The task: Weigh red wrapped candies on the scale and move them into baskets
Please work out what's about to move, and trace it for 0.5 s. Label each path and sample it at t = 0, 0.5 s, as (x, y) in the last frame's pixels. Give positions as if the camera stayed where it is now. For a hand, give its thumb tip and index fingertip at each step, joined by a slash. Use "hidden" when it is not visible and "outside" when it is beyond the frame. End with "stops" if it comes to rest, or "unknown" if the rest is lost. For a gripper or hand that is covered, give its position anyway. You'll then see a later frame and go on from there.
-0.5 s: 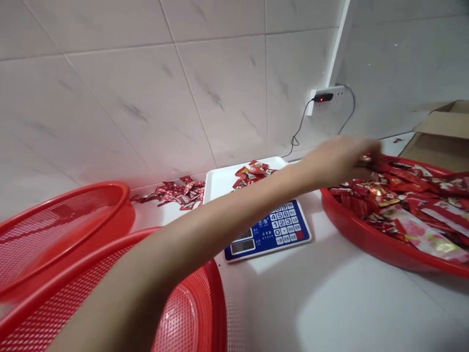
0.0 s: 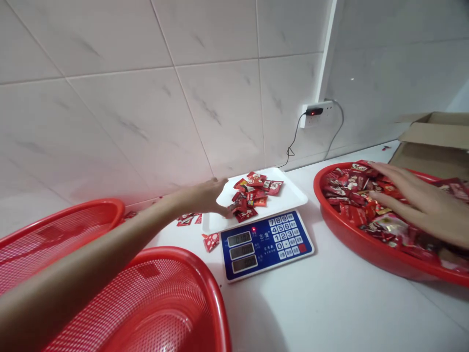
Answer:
left hand: (236, 214)/(232, 181) (247, 219)/(248, 194)
right hand: (365, 197)/(356, 165) (261, 209)/(248, 179)

